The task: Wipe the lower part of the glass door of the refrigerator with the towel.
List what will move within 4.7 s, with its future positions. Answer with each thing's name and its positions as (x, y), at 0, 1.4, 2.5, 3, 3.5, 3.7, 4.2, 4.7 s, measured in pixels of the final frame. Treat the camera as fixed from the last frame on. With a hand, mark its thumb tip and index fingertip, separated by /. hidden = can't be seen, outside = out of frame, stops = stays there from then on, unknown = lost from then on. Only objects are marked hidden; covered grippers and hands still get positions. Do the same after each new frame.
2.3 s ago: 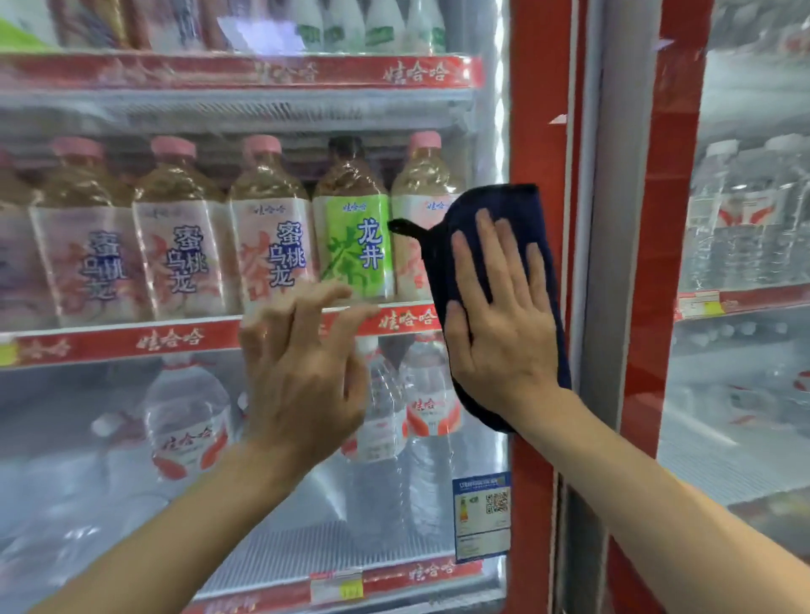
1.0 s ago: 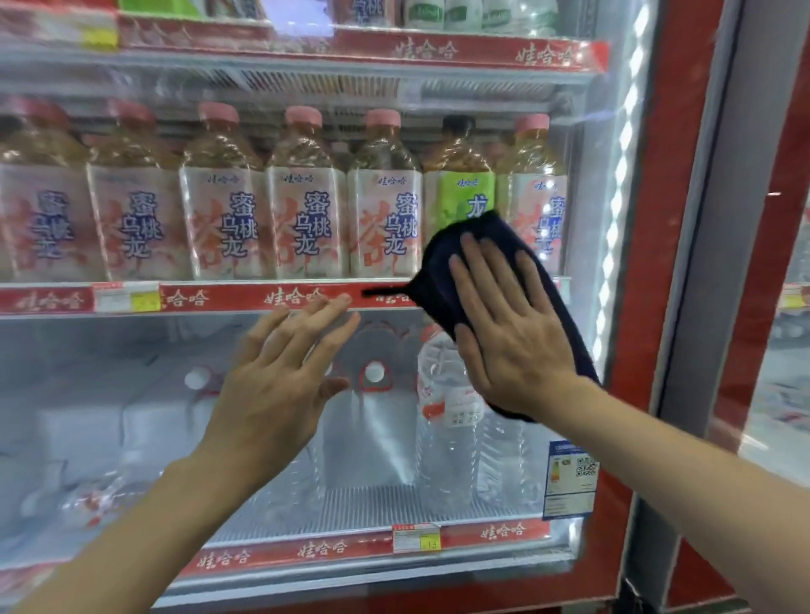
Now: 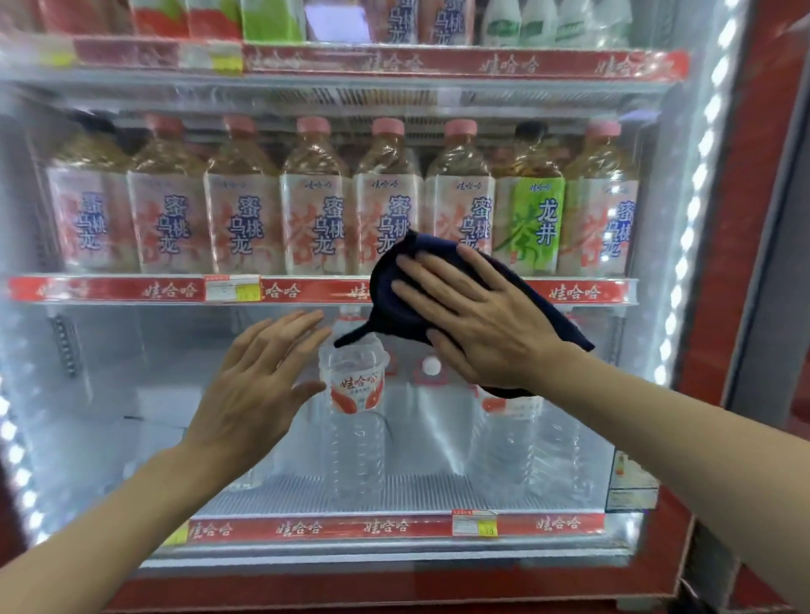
dark blue towel: (471, 310) (343, 284) (263, 281) (198, 294) (136, 364) (98, 284) (68, 297) (52, 384)
left hand: (320, 378)/(320, 320) (241, 408)/(204, 325) (115, 382)/(95, 324) (20, 390)/(16, 333) outside outside outside outside
right hand: (431, 323)/(404, 270) (310, 293)/(287, 235) (232, 285)/(203, 226) (170, 304)/(134, 248) (108, 373)/(61, 329) (69, 291)/(38, 231) (37, 309)/outside (23, 399)/outside

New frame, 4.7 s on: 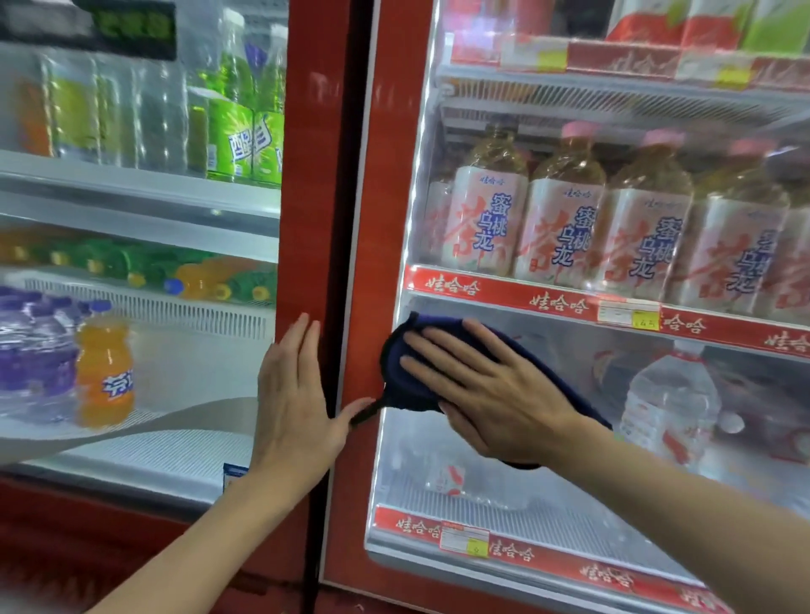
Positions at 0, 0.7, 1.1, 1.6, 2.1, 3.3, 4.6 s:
dark blue towel: (483, 386) (426, 358) (371, 423) (367, 419) (374, 404) (496, 433) (680, 459)
left hand: (367, 395)/(313, 321) (318, 454)/(283, 387) (276, 427)/(265, 403) (378, 431)/(361, 379) (407, 388)/(382, 339) (525, 429)/(562, 390) (712, 455)/(758, 414)
right hand: (442, 393)/(413, 342) (384, 360)/(366, 302) (333, 404)/(357, 351) (405, 425)/(388, 367) (522, 467)/(540, 416) (635, 508)/(674, 443) outside

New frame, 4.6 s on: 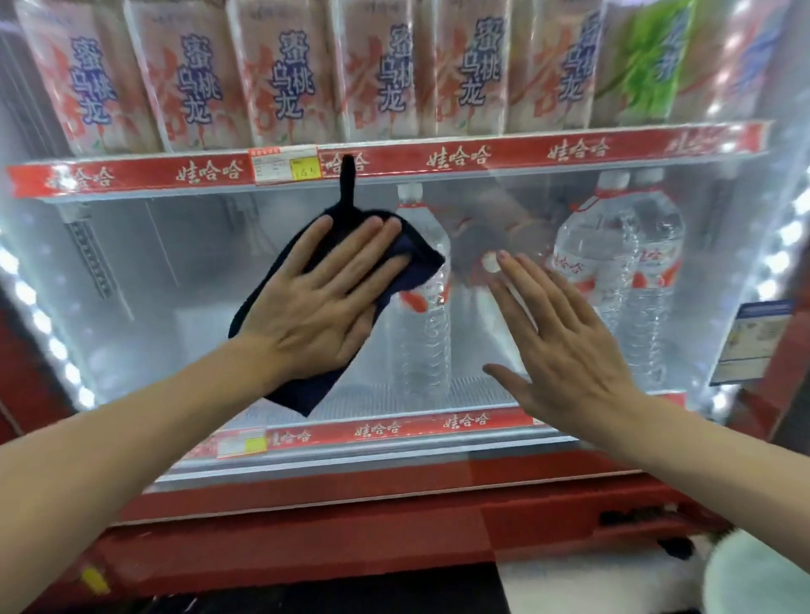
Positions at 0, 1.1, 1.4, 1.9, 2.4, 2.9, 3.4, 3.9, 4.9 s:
dark blue towel: (332, 304) (454, 375) (506, 256) (551, 318) (562, 423) (627, 357) (624, 421) (651, 379) (644, 369)
left hand: (373, 291)/(395, 237) (476, 377)/(529, 346) (547, 248)/(571, 183) (589, 319)/(635, 277) (578, 432)/(640, 411) (659, 354)/(695, 308) (640, 411)/(686, 370) (638, 389)/(673, 314) (535, 380)/(579, 342)
right hand: (488, 355)/(506, 266) (601, 349)/(629, 259) (629, 346)/(671, 258) (694, 335)/(743, 248) (724, 324)/(750, 250) (736, 317)/(779, 255) (801, 334)/outside (687, 430)/(672, 372) (601, 357)/(624, 308)

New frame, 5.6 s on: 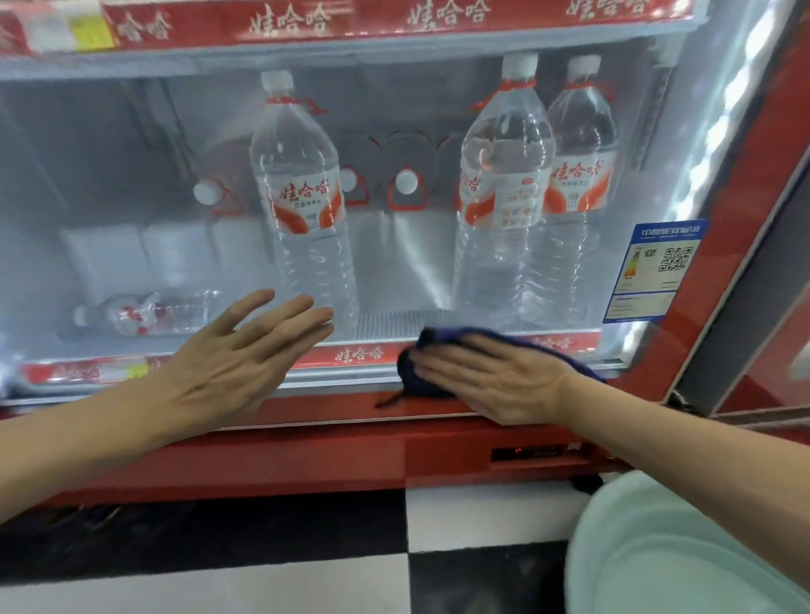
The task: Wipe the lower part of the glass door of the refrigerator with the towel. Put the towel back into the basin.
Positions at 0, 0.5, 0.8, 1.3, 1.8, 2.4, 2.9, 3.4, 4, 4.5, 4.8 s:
dark blue towel: hidden hidden hidden (340, 386) (241, 355) (147, 342) (60, 324) (35, 375) (28, 466) (10, 518) outside

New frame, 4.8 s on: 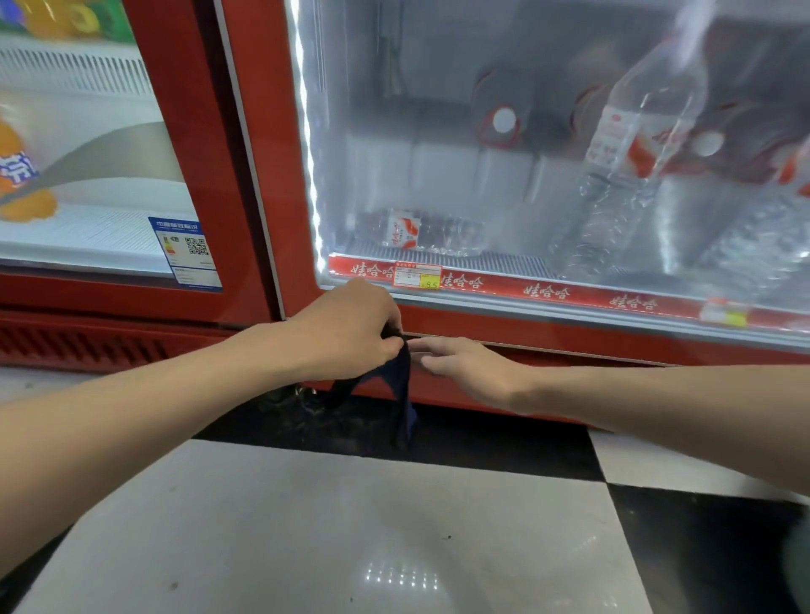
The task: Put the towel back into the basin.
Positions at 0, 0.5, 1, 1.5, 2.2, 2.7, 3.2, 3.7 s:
dark blue towel: (383, 377) (446, 407) (687, 433) outside outside outside outside outside
left hand: (399, 333)/(395, 346) (415, 349)/(404, 361) (598, 402)/(591, 417) (787, 453)/(762, 465) outside outside outside outside
right hand: (417, 362)/(396, 356) (492, 412)/(498, 428) (738, 416)/(740, 443) outside outside outside outside outside

